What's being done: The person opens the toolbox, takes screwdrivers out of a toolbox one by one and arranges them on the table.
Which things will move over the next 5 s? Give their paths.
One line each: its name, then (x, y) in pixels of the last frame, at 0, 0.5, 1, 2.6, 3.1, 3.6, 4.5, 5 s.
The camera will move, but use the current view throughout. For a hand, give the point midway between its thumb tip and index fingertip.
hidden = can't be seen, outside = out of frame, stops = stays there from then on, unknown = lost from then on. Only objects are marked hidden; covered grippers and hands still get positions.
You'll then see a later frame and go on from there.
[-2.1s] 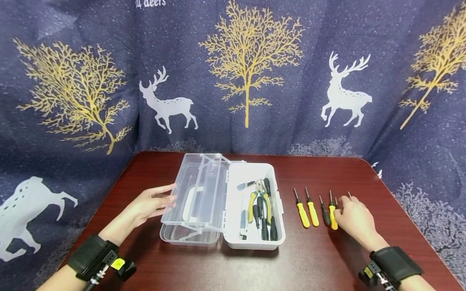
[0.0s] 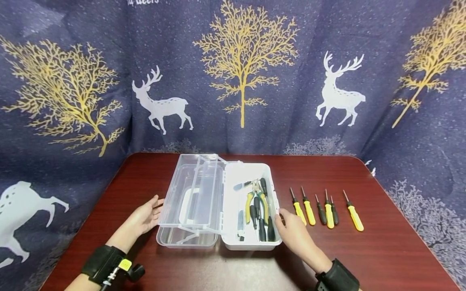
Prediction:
white plastic toolbox with clear lid: (221, 205) (220, 203) (221, 201) (246, 200) (249, 201) (251, 202) stops
left hand: (160, 199) (170, 192) (170, 191) (221, 174) (233, 175) (242, 179) (251, 181) (259, 183)
right hand: (275, 217) (275, 215) (275, 216) (279, 228) (279, 233) stops

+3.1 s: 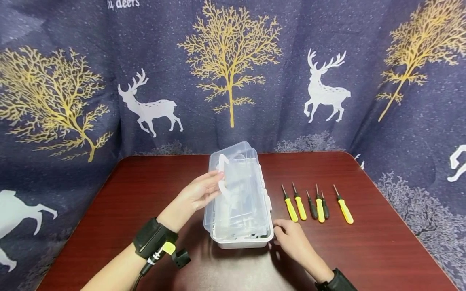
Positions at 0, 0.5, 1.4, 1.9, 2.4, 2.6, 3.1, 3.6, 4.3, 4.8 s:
yellow-handled screwdriver: (289, 205) (289, 205) (289, 205) (289, 205) (289, 205) (289, 205) (289, 205) (289, 205) (279, 209) (267, 202)
left hand: (222, 175) (231, 178) (240, 179) (248, 181) (244, 188) (230, 182) (219, 197) stops
right hand: (270, 229) (270, 229) (271, 229) (271, 232) (271, 230) (276, 218) (265, 193) (267, 196) (265, 185) (265, 193)

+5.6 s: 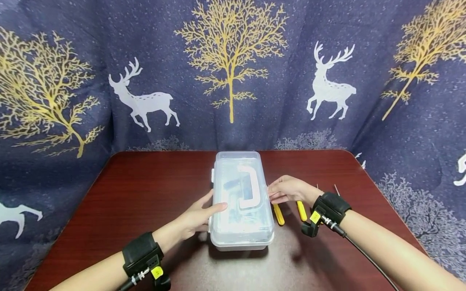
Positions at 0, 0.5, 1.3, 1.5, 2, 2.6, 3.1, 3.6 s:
white plastic toolbox with clear lid: (240, 200) (241, 201) (238, 200) (229, 197) (200, 191) (166, 186) (144, 183) hidden
left hand: (218, 196) (215, 188) (215, 190) (206, 187) (178, 182) (140, 178) (118, 174) unknown
right hand: (265, 193) (267, 179) (258, 186) (248, 184) (219, 177) (184, 171) (164, 168) unknown

